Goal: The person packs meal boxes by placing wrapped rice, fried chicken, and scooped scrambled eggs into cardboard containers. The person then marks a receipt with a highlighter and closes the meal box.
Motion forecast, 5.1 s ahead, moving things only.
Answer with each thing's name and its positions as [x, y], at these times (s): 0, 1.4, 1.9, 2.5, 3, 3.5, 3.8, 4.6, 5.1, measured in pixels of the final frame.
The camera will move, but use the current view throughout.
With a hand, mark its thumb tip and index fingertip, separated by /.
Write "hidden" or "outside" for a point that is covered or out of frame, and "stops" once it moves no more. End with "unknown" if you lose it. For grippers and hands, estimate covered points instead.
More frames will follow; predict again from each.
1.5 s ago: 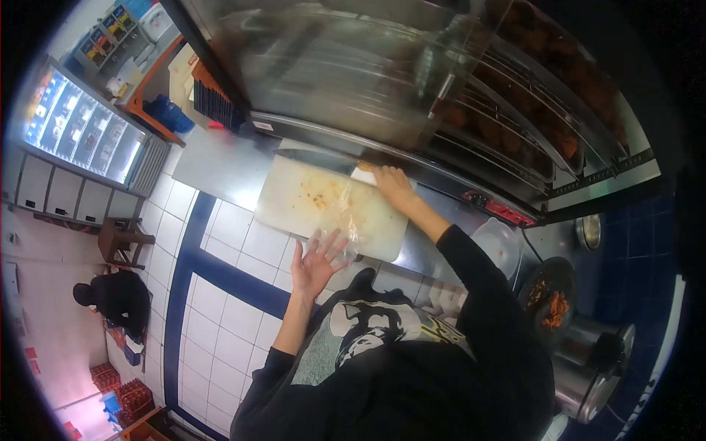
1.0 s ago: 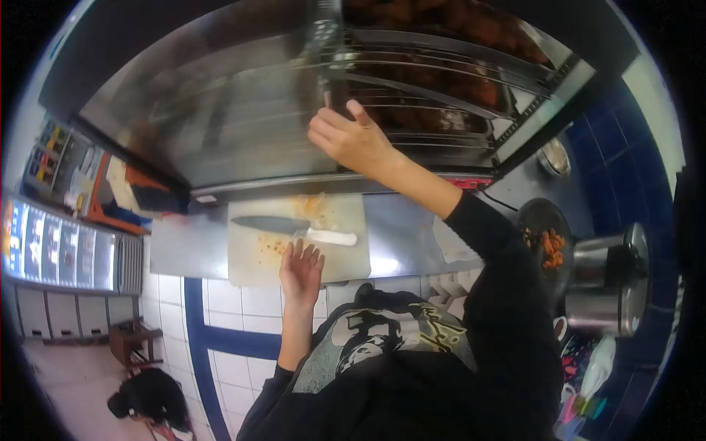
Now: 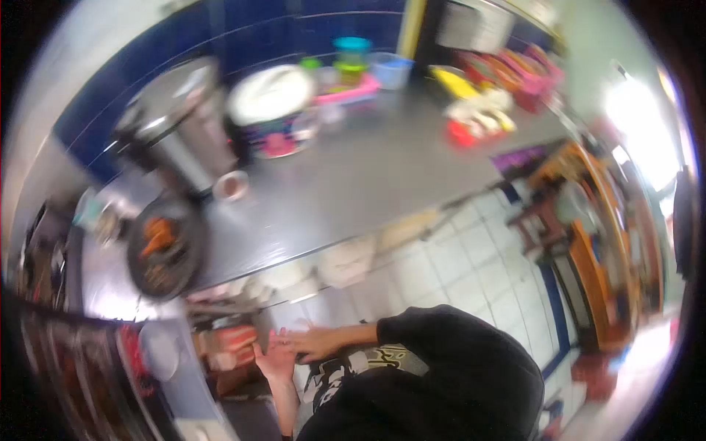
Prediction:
black plastic scoop: hidden [468, 70] [456, 73] [459, 67] [459, 69] [458, 75] [458, 76] [459, 76] [449, 65]
left hand: [258, 346]/[270, 329] [478, 84]/[473, 82] [484, 73]/[477, 71] [476, 87]/[471, 91] [470, 85]/[468, 89] stops
right hand: [306, 355]/[284, 345] [475, 71]/[472, 67] [461, 69]/[458, 68] [468, 69]/[462, 65] [468, 71]/[462, 68] [466, 76]/[464, 76] [466, 78]/[463, 77] [466, 78]/[464, 78] [459, 72]/[455, 69]

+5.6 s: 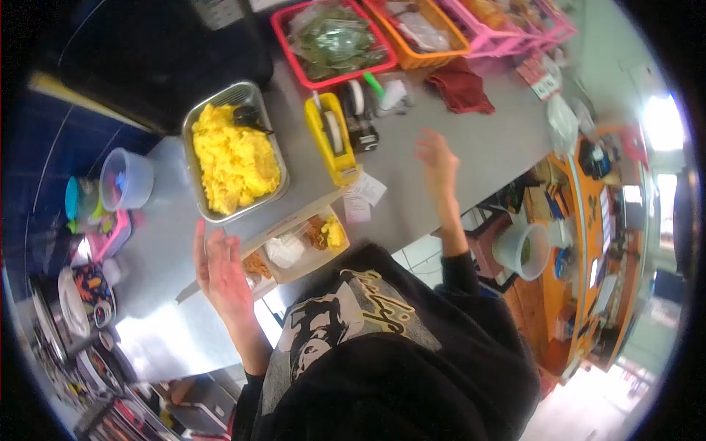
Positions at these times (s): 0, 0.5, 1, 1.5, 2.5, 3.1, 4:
small clear plastic bag: hidden hidden hidden [629, 282] [607, 236] [612, 236] [613, 238]
left hand: [214, 249]/[204, 220] [349, 225]/[344, 202] [507, 236]/[509, 215] [573, 264]/[577, 249] [558, 245]/[554, 238] [546, 245]/[543, 239] [561, 247]/[559, 240]
right hand: [425, 157]/[424, 135] [579, 296]/[587, 295] [593, 340]/[600, 334] [561, 369]/[565, 371] [599, 235]/[599, 236] [609, 239]/[609, 241] [608, 241]/[607, 243]

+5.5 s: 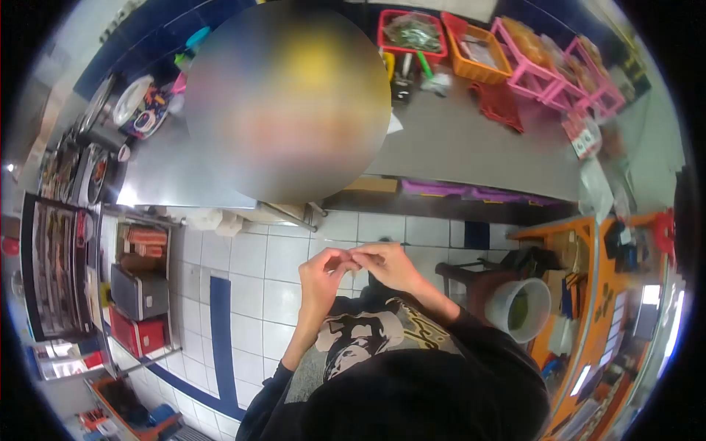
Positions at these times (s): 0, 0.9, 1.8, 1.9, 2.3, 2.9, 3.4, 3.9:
black plastic scoop: hidden [318, 12] [322, 23] [313, 29] [313, 54] [312, 58] [309, 9] [298, 1]
small clear plastic bag: [351, 259] [308, 55] [250, 38] [249, 37] [251, 39] [256, 43] [294, 39] [303, 33]
left hand: [348, 260]/[344, 256] [312, 75]/[303, 51] [251, 49]/[252, 52] [250, 48]/[251, 53] [250, 48]/[252, 55] [258, 43]/[258, 45] [301, 39]/[278, 25] [310, 32]/[282, 17]
right hand: [355, 258]/[350, 254] [323, 78]/[314, 71] [341, 39]/[337, 35] [340, 45]/[333, 40] [340, 71]/[335, 68] [335, 66]/[328, 67] [330, 21]/[326, 21] [325, 20]/[318, 15]

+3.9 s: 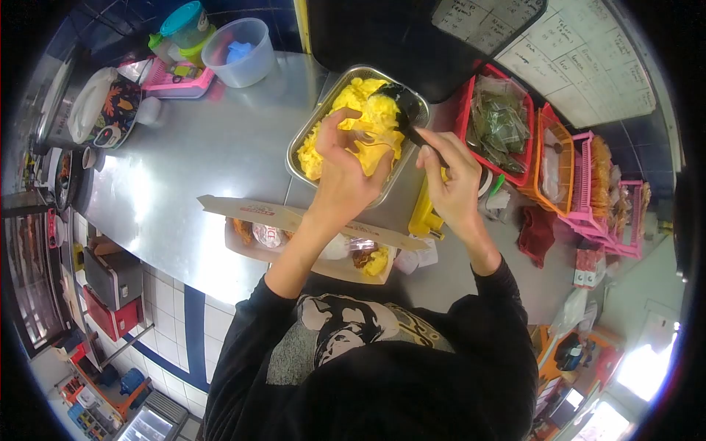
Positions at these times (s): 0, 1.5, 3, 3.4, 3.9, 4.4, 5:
black plastic scoop: [402, 112] [411, 109] [483, 110] [504, 121] [504, 134] [495, 128] [432, 121]
small clear plastic bag: [372, 149] [366, 139] [377, 148] [384, 142] [388, 153] [378, 154] [324, 152]
left hand: [386, 155]/[342, 113] [385, 137]/[346, 107] [390, 159]/[329, 151] [403, 166]/[331, 129] [380, 172]/[352, 143] [377, 171]/[347, 139] [338, 160]/[314, 132]
right hand: [427, 151]/[418, 131] [444, 155]/[435, 132] [417, 165]/[446, 155] [413, 156]/[443, 153] [409, 161]/[442, 162] [401, 159]/[435, 159] [420, 158]/[417, 158]

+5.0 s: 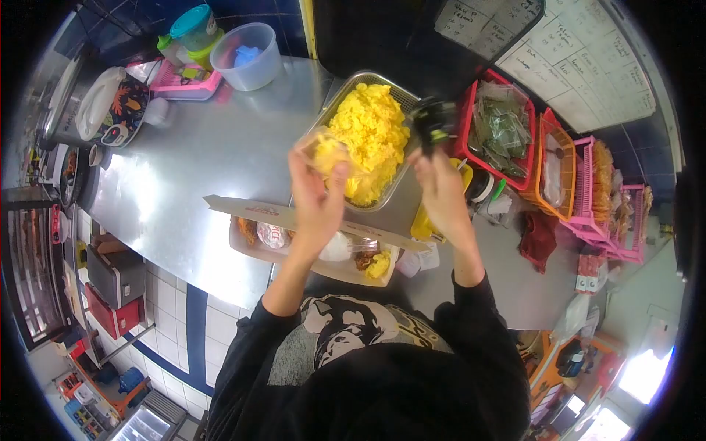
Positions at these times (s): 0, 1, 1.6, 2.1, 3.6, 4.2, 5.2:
black plastic scoop: [431, 125] [365, 196] [365, 199] [372, 186] [383, 117] [383, 129] hidden
small clear plastic bag: [328, 154] [271, 172] [273, 169] [283, 171] [352, 145] [359, 154] [354, 235]
left hand: [341, 162]/[318, 135] [297, 162]/[279, 153] [292, 165]/[276, 150] [303, 169]/[286, 152] [382, 151]/[331, 114] [385, 154]/[332, 116] [377, 236]/[323, 180]
right hand: [421, 162]/[418, 162] [393, 214]/[386, 205] [387, 217]/[386, 212] [394, 190]/[388, 186] [444, 171]/[421, 138] [443, 175]/[422, 150] [387, 212]/[378, 164]

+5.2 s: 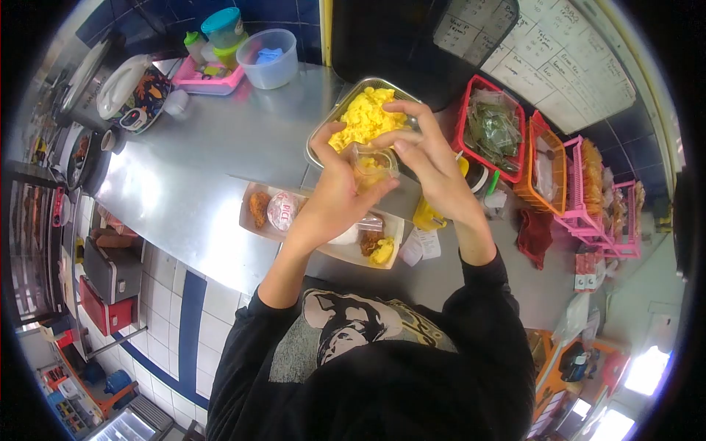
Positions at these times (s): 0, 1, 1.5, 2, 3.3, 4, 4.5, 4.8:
small clear plastic bag: [372, 169] [328, 145] [334, 151] [372, 192] [296, 257] [273, 221] [280, 222] [294, 228]
left hand: [389, 177]/[347, 127] [348, 148]/[301, 118] [353, 162]/[301, 126] [370, 195]/[355, 165] [296, 251]/[297, 246] [272, 226]/[272, 214] [267, 219]/[265, 204] [285, 229]/[284, 217]
right hand: [400, 140]/[392, 107] [404, 182]/[392, 157] [414, 191]/[406, 169] [400, 186]/[404, 180] [305, 252]/[308, 246] [278, 229]/[280, 216] [285, 237]/[289, 219] [519, 233]/[530, 227]

